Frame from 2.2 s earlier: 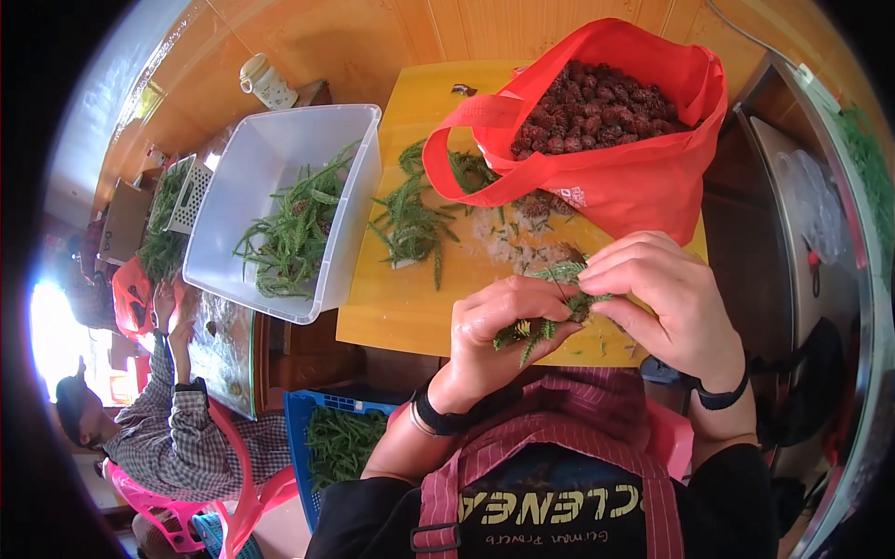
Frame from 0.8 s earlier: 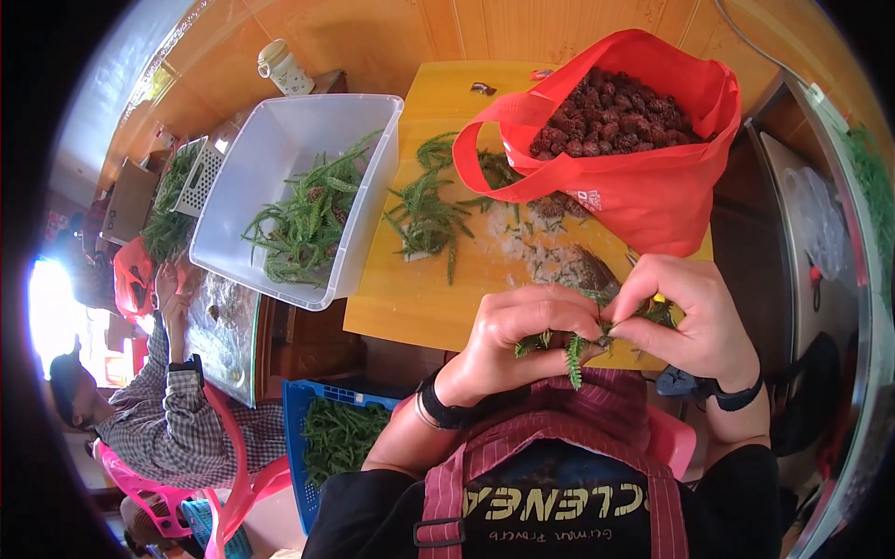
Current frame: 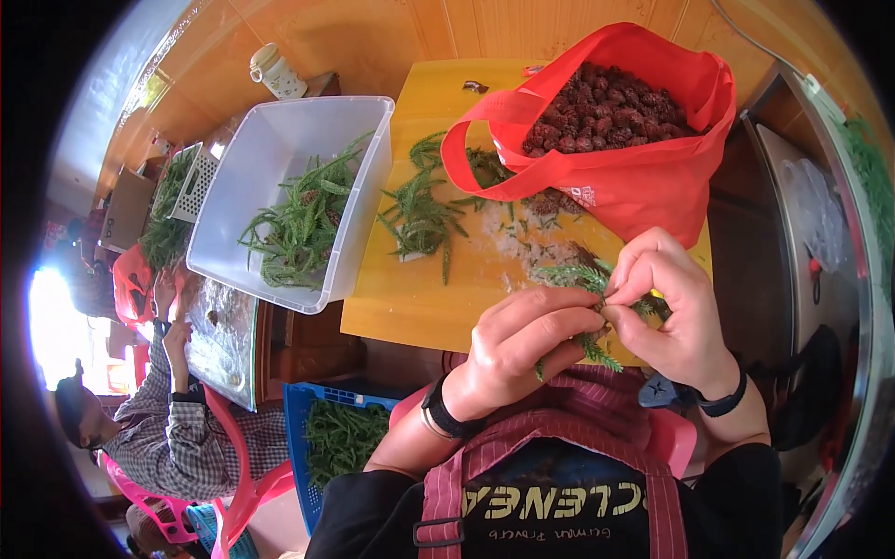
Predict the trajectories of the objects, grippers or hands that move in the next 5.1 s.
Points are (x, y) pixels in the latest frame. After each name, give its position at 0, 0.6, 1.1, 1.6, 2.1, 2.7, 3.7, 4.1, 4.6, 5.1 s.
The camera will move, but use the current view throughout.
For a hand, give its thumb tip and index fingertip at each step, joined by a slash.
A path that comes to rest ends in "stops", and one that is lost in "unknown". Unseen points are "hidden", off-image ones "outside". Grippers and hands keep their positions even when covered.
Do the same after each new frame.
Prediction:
green pine sprig bundle with pine cone: (590, 310) (590, 317) (570, 314) (553, 311) (544, 373) (555, 405) (571, 320) (558, 255) (547, 285) (571, 340)
yellow and black needle-nose pliers: (649, 298) (649, 298) (649, 298) (652, 299) (686, 334) (626, 374) (653, 325) (651, 305) (688, 306) (626, 273)
left hand: (592, 337)/(590, 322) (588, 344)/(588, 328) (561, 332)/(543, 309) (533, 330)/(516, 284) (523, 382)/(526, 342) (535, 415)/(544, 383) (553, 344)/(551, 310) (555, 292)/(570, 273) (533, 305)/(526, 277) (554, 342)/(542, 305)
right hand: (609, 314)/(625, 303) (613, 325)/(617, 316) (678, 297)/(684, 256) (674, 319)/(675, 284) (693, 331)/(701, 327) (655, 364)/(667, 350) (673, 337)/(693, 334) (666, 327)/(683, 323) (701, 345)/(698, 318) (653, 308)/(666, 295)

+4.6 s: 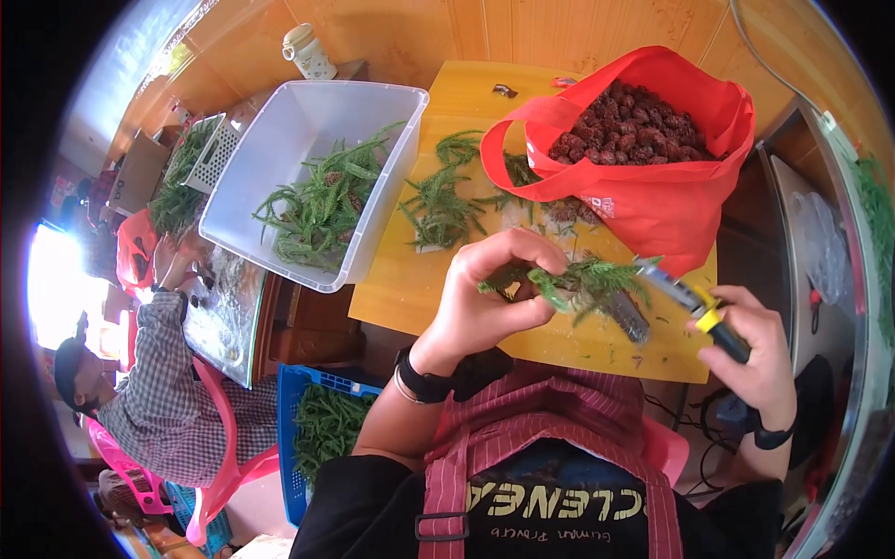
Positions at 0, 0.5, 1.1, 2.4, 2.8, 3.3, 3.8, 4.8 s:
green pine sprig bundle with pine cone: (571, 282) (590, 337) (611, 361) (617, 361) (617, 339) (618, 364) (630, 324) (627, 353)
yellow and black needle-nose pliers: (702, 312) (645, 281) stops
left hand: (554, 301)/(552, 272) (573, 337)/(564, 301) (592, 375)/(602, 340) (593, 376)/(609, 342) (596, 350)/(617, 321) (594, 366)/(620, 333) (606, 344)/(633, 322) (601, 366)/(613, 331)
right hand: (707, 355)/(706, 329) (660, 322)/(673, 311) (628, 351)/(642, 333) (646, 346)/(657, 333) (669, 339)/(659, 310) (654, 341)/(651, 329) (673, 317)/(678, 303) (677, 330)/(676, 292)

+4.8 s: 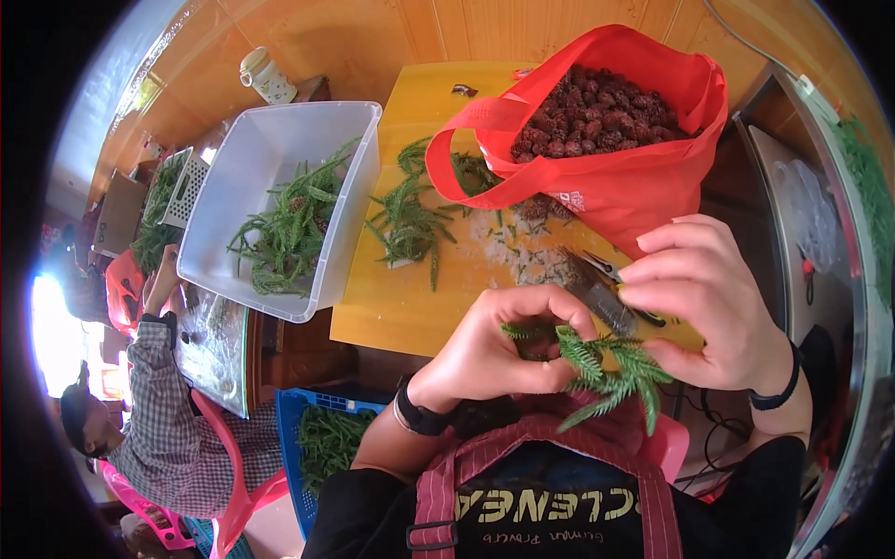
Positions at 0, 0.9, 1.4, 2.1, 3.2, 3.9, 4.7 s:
green pine sprig bundle with pine cone: (598, 363) (602, 363) (597, 328) (604, 322) (597, 342) (593, 339) (562, 362)
yellow and black needle-nose pliers: (617, 278) (617, 278) (617, 278) (617, 278) (617, 278) (626, 282) (645, 323)
left hand: (573, 377)/(583, 340) (575, 363)/(579, 330) (579, 348)/(596, 324) (582, 353)/(605, 330) (580, 358)/(587, 332) (583, 350)/(573, 322) (553, 318)/(566, 314)
right hand: (652, 332)/(646, 296) (645, 331)/(637, 308) (646, 313)/(653, 300) (657, 315)/(659, 302) (663, 301)/(661, 271) (647, 314)/(648, 297) (658, 371)/(671, 354)

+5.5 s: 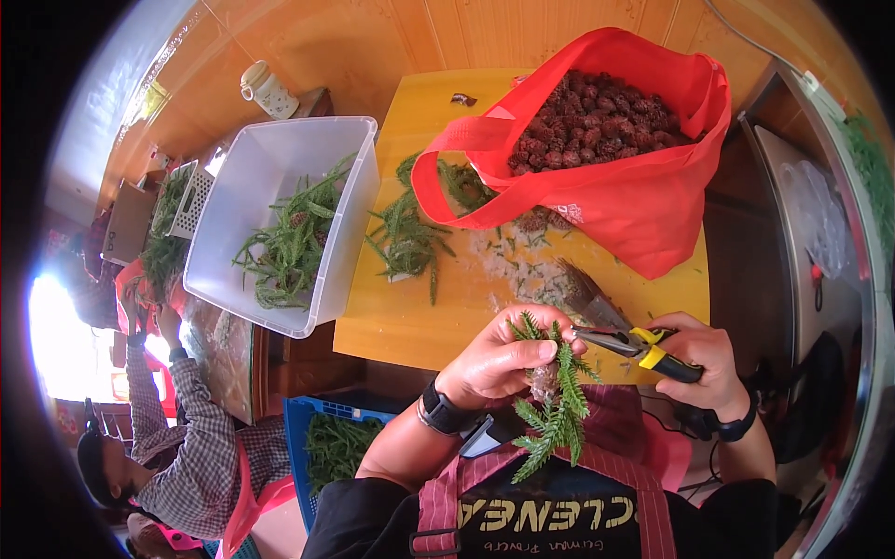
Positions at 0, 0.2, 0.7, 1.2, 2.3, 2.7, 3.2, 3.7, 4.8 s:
green pine sprig bundle with pine cone: (554, 389) (554, 389) (552, 390) (571, 360) (571, 357) (571, 362) (564, 338) (572, 354) (571, 348)
yellow and black needle-nose pliers: (645, 348) (646, 349) (645, 353) (654, 346) (663, 346) (658, 348) (665, 343) (686, 330) (663, 346)
left hand: (548, 346)/(568, 345) (549, 348)/(571, 348) (551, 347)/(573, 344) (569, 358)/(571, 332) (564, 358)/(574, 327) (566, 362)/(569, 332) (568, 346)/(567, 317) (568, 361)/(563, 332) (569, 349)/(561, 334)
right hand: (653, 391)/(676, 374) (653, 392)/(668, 372) (653, 394)/(664, 375) (665, 391)/(692, 378) (678, 411)/(703, 385) (666, 405)/(687, 382) (671, 394)/(709, 385) (706, 406)/(738, 369) (683, 409)/(729, 374)

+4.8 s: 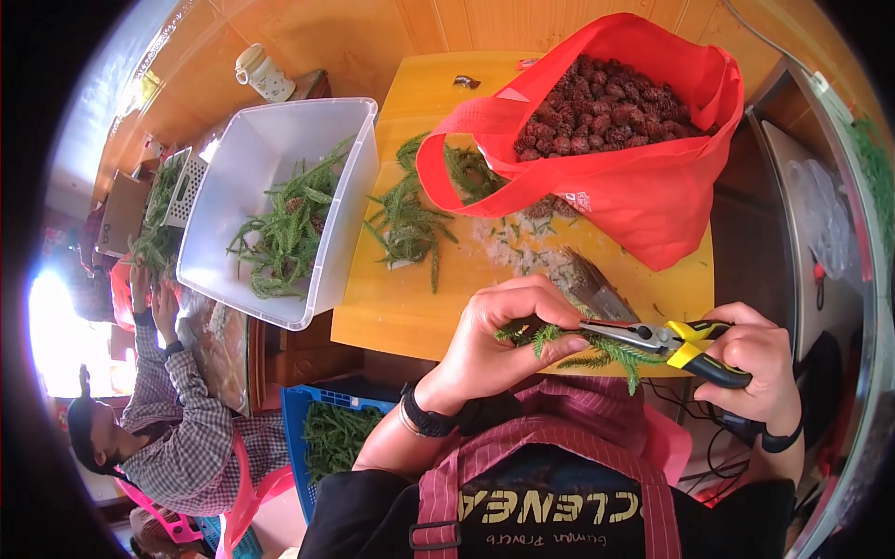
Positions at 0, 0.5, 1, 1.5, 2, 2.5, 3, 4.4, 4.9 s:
green pine sprig bundle with pine cone: (580, 344) (579, 344) (570, 334) (571, 354) (567, 358) (577, 356) (581, 355) (585, 362) (583, 403)
yellow and black needle-nose pliers: (673, 342) (677, 339) (675, 359) (672, 391) (692, 360) (673, 345) (672, 339) (680, 326) (670, 342)
left hand: (578, 345)/(571, 329) (578, 346)/(571, 331) (580, 349)/(576, 315) (576, 374)/(583, 347) (573, 378)/(566, 344) (574, 363)/(566, 339) (577, 357)/(566, 339) (579, 370)/(569, 337) (575, 400)/(577, 377)
right hand: (690, 407)/(736, 372) (691, 397)/(735, 370) (710, 401)/(717, 387) (724, 411)/(685, 427) (697, 415)/(707, 382) (687, 383)/(705, 355) (688, 377)/(709, 353) (694, 375)/(708, 343) (689, 353)/(715, 335)

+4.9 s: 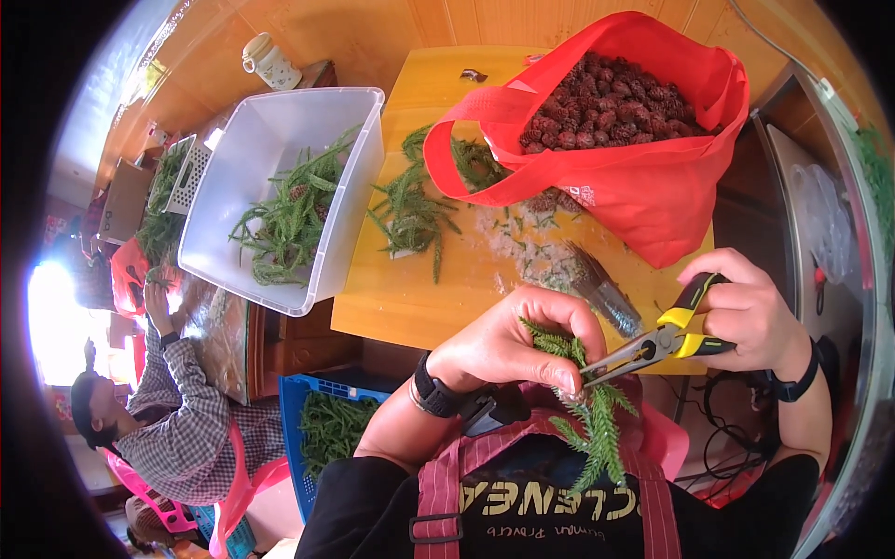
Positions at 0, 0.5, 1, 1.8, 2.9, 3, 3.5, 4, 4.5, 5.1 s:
green pine sprig bundle with pine cone: (585, 394) (580, 414) (591, 336) (574, 266) (591, 336) (591, 337) (595, 341) (598, 342) (600, 382) (592, 391)
yellow and black needle-nose pliers: (671, 337) (679, 355) (706, 321) (669, 320) (676, 313) (676, 313) (680, 330) (691, 321) (677, 332) (685, 345)
left hand: (576, 390)/(578, 368) (582, 407)/(587, 387) (600, 373)/(590, 334) (574, 310)/(581, 281) (588, 337)/(579, 318) (587, 338)/(576, 320) (590, 341)/(570, 328) (599, 357)/(584, 327) (587, 390)/(588, 353) (585, 401)/(587, 358)
right hand: (689, 349)/(716, 331) (695, 352)/(725, 341) (709, 374)/(727, 344) (679, 369)/(702, 353) (687, 372)/(704, 333) (687, 371)/(704, 333) (688, 376)/(724, 354) (697, 382)/(715, 347) (689, 365)/(708, 335) (699, 353)/(729, 339)

